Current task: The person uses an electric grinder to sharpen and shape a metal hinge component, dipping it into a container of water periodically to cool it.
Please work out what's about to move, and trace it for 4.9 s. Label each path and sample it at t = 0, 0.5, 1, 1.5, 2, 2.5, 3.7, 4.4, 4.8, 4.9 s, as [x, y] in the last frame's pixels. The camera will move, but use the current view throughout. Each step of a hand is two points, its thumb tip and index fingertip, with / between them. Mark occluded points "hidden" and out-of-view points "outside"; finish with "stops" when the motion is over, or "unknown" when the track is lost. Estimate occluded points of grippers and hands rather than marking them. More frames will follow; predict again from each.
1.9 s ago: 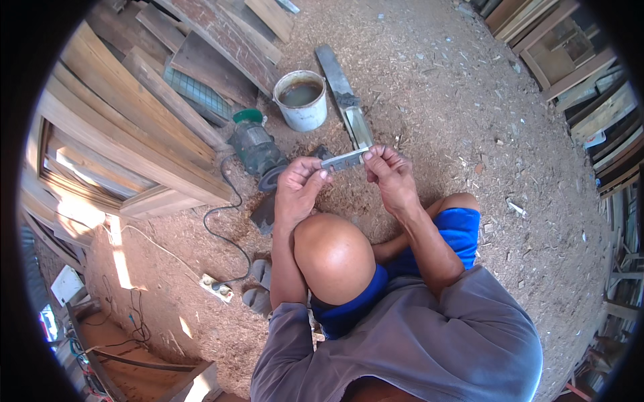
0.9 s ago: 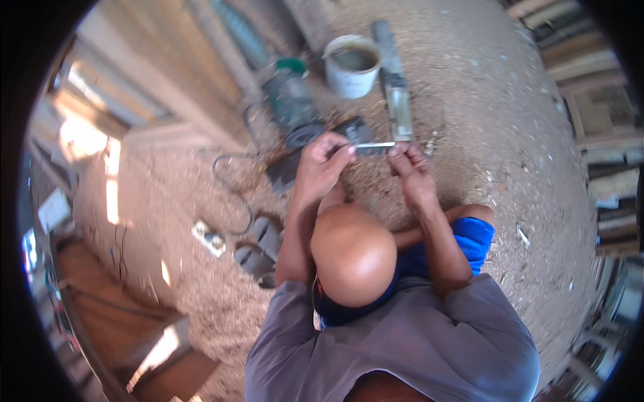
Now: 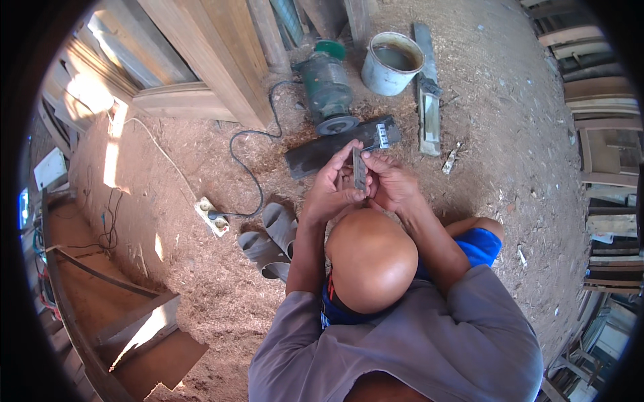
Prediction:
slotted flat metal blade: [358, 169] [358, 164] [357, 165] [265, 218] [261, 219] [273, 184] stops
slotted flat metal blade: [382, 136] [382, 136] [382, 136] [382, 136] [380, 135] [382, 140] [373, 162] [385, 163] [381, 161] [380, 160]
left hand: [364, 193]/[358, 145] [365, 174]/[351, 149] [362, 172]/[345, 149] [286, 217]/[256, 201] [274, 221]/[245, 208] [280, 190]/[260, 173] [356, 163]/[358, 150] [366, 162]/[366, 164] stops
right hand: [367, 154]/[364, 161] [365, 158]/[361, 167] [363, 159]/[358, 168] [386, 150]/[392, 149] [384, 142]/[395, 139] [386, 150]/[386, 149] [374, 174]/[371, 172] [380, 176]/[380, 169] stops

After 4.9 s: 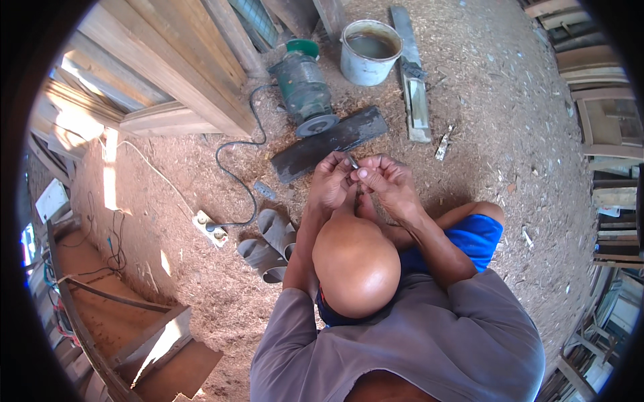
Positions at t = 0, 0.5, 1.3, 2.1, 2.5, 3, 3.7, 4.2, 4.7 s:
slotted flat metal blade: [353, 163] [339, 151] [327, 136] stops
left hand: [347, 159]/[347, 161] [327, 161]/[325, 161] [316, 144]/[317, 145] stops
right hand: [362, 172]/[361, 166] [356, 152]/[353, 152] [338, 140]/[340, 139] [336, 138]/[340, 136] stops

